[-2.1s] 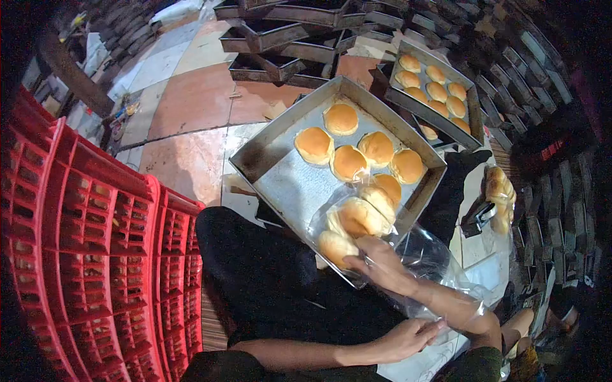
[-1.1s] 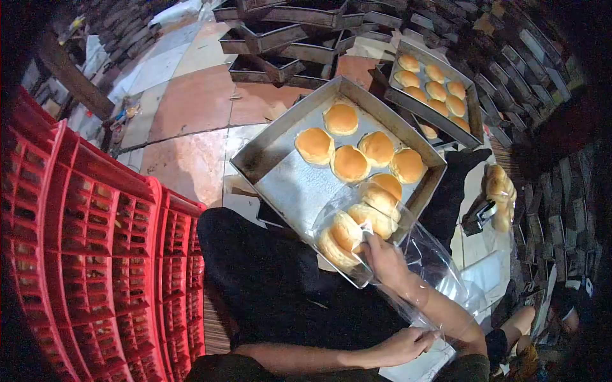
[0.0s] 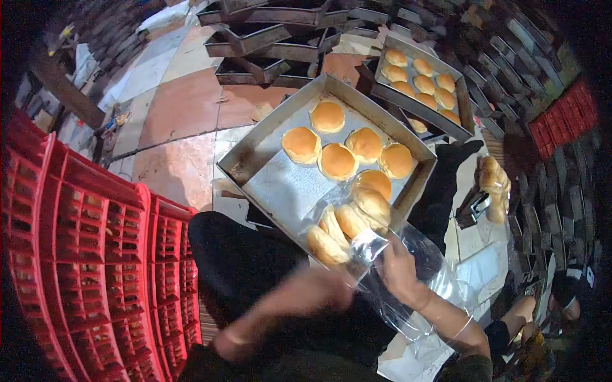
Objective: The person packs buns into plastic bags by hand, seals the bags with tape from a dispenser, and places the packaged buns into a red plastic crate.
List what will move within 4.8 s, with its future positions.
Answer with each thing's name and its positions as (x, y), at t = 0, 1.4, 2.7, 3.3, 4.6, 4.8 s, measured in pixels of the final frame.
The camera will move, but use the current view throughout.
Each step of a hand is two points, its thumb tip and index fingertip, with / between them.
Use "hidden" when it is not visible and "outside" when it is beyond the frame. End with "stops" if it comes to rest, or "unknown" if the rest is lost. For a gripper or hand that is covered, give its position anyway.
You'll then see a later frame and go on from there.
round golden bun: (338, 160) (338, 160) (338, 160) (344, 159) (509, 260) (502, 290)
round golden bun: (373, 183) (373, 183) (373, 183) (378, 183) (537, 279) (520, 303)
left hand: (352, 281)/(340, 299) (351, 201)/(329, 174) (385, 338)/(383, 359) (341, 136)/(347, 143) (472, 235)/(451, 239) (421, 344)/(413, 310)
right hand: (369, 251)/(380, 235) (367, 208)/(371, 187) (497, 191)/(497, 179) (369, 179)/(379, 174) (546, 284)/(525, 242) (534, 303)/(518, 280)

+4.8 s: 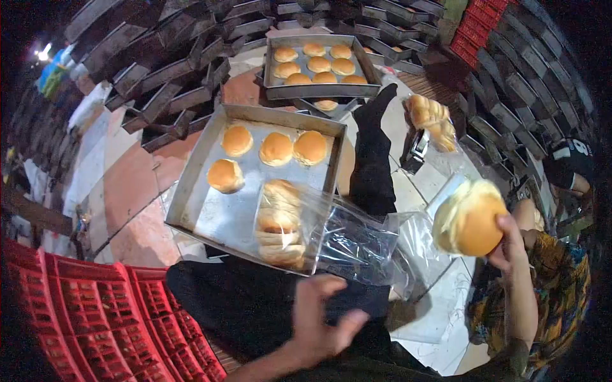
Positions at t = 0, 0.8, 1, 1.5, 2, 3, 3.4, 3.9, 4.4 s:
clear plastic bag of buns: (316, 234) (316, 227) (324, 227) (314, 218) (307, 228) (303, 228) stops
round golden bun: (451, 218) (275, 208) (264, 225) (237, 218) (244, 256) (213, 277) stops
round golden bun: (478, 222) (279, 210) (270, 229) (238, 233) (242, 264) (229, 264) stops
left hand: (362, 308)/(336, 278) (387, 279)/(376, 274) (364, 289)/(354, 281) (355, 306)/(302, 275) (365, 331)/(361, 328) (370, 307)/(362, 300) (374, 311)/(369, 302) stops
right hand: (500, 213)/(474, 197) (310, 213)/(310, 182) (308, 223)/(311, 194) (276, 224)/(287, 198) (290, 272)/(286, 230) (255, 247)/(263, 233) (250, 235)/(255, 229) (262, 219)/(263, 204) (276, 209)/(285, 185)

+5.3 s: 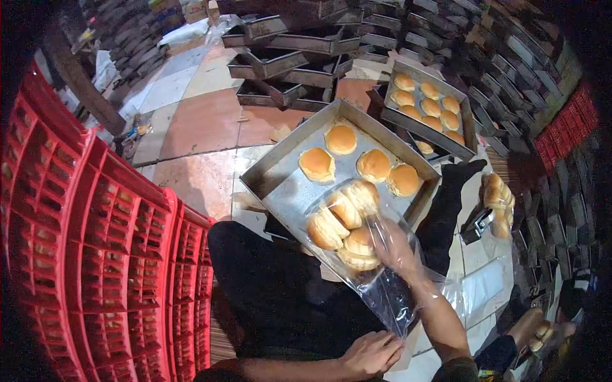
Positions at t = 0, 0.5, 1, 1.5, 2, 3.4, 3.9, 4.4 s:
round golden bun: (357, 259) (345, 258) (353, 252) (361, 239) (361, 242) (348, 258) (350, 266) (350, 266)
round golden bun: (361, 244) (353, 253) (343, 261) (354, 250) (354, 257) (357, 262) (361, 257) (361, 257)
left hand: (400, 348)/(398, 342) (404, 344)/(401, 337) (409, 342)/(406, 336) (421, 333)/(416, 328) (420, 337)/(416, 331) (425, 336)/(422, 331) (351, 240)/(343, 235) (369, 223)/(348, 190)
right hand: (370, 233)/(375, 211) (359, 253)/(361, 230) (348, 262)/(365, 234) (356, 246)/(370, 218) (358, 259)/(368, 248) (357, 249)/(362, 238) (363, 253)/(365, 245) (366, 225)/(377, 214)

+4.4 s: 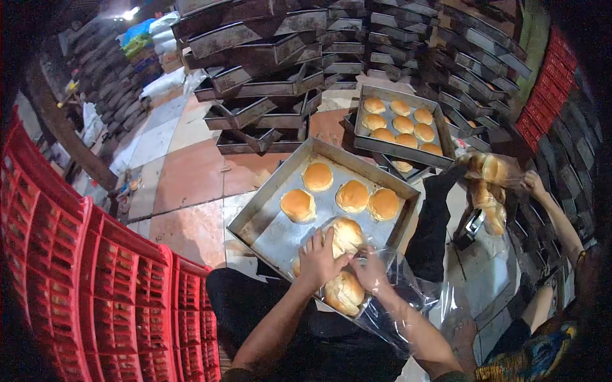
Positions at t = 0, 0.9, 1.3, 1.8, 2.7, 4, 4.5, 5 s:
round golden bun: (297, 205) (297, 205) (297, 205) (297, 205) (297, 205) (301, 205) (300, 193) (324, 186)
round golden bun: (352, 197) (352, 197) (352, 197) (352, 197) (352, 197) (351, 196) (351, 188) (369, 156)
left hand: (350, 253)/(327, 226) (350, 255)/(332, 224) (343, 253)/(331, 225) (290, 299)/(286, 286) (247, 265)/(241, 254) (295, 191)/(274, 202) (290, 182)/(302, 182) (305, 165)/(327, 159)
right hand: (349, 256)/(360, 243) (350, 246)/(355, 227) (350, 248)/(354, 237) (388, 303)/(384, 290) (408, 349)/(417, 339) (358, 190)/(355, 169) (341, 191)/(343, 167) (351, 167)/(360, 124)

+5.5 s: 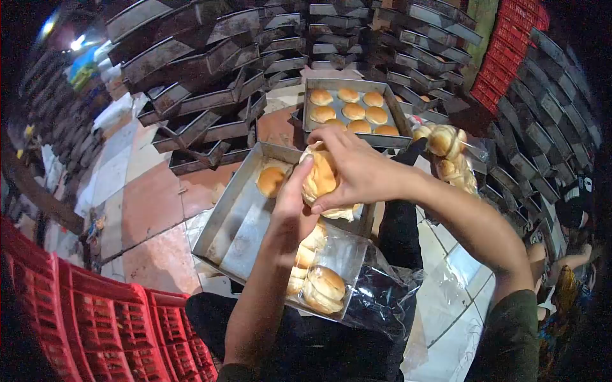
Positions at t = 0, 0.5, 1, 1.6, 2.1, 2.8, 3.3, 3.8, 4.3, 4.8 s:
clear plastic bag of buns: (339, 282) (339, 282) (339, 282) (339, 282) (339, 282) (339, 282) (339, 282) (339, 282) (325, 267) (329, 248)
round golden bun: (312, 181) (344, 189) (343, 185) (465, 253) (470, 316) (446, 354) (438, 338) (431, 324) (362, 273) (338, 228)
round golden bun: (323, 175) (345, 177) (337, 174) (465, 226) (438, 312) (431, 344) (438, 338) (444, 331) (366, 286) (331, 240)
round golden bun: (341, 210) (343, 203) (345, 198) (394, 259) (450, 335) (432, 362) (425, 339) (417, 314) (359, 261) (350, 216)
left hand: (301, 151)/(330, 146) (332, 157)/(345, 166) (327, 156)/(342, 164) (464, 213)/(462, 195) (461, 332)/(481, 307) (443, 340)/(434, 322) unknown
right hand: (320, 196)/(319, 129) (354, 159)/(343, 173) (350, 155)/(343, 171) (516, 229)/(476, 195) (474, 357)/(481, 334) (449, 379)/(449, 340) unknown

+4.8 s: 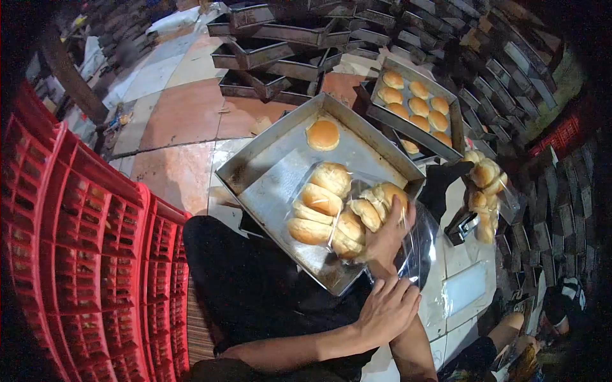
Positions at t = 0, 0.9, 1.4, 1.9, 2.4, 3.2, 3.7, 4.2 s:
clear plastic bag of buns: (354, 222) (337, 219) (340, 227) stops
round golden bun: (377, 205) (354, 207) stops
round golden bun: (365, 214) (348, 217) stops
round golden bun: (391, 199) (361, 198) stops
round golden bun: (322, 135) (322, 135) (322, 135) (322, 135) (322, 135) (322, 135) (322, 135) (339, 135)
left hand: (417, 297)/(411, 293) (421, 249)/(416, 241) (419, 367)/(423, 359) outside (379, 350)/(375, 337) (383, 338)/(398, 324) (322, 353)/(321, 343) (321, 328)/(329, 322)
right hand: (368, 221)/(398, 197) (356, 223)/(377, 198) (360, 237)/(371, 218) (338, 253)/(343, 229) (342, 242)/(346, 226) (438, 260)/(446, 246) (375, 150)/(381, 135) (330, 141)/(332, 122)

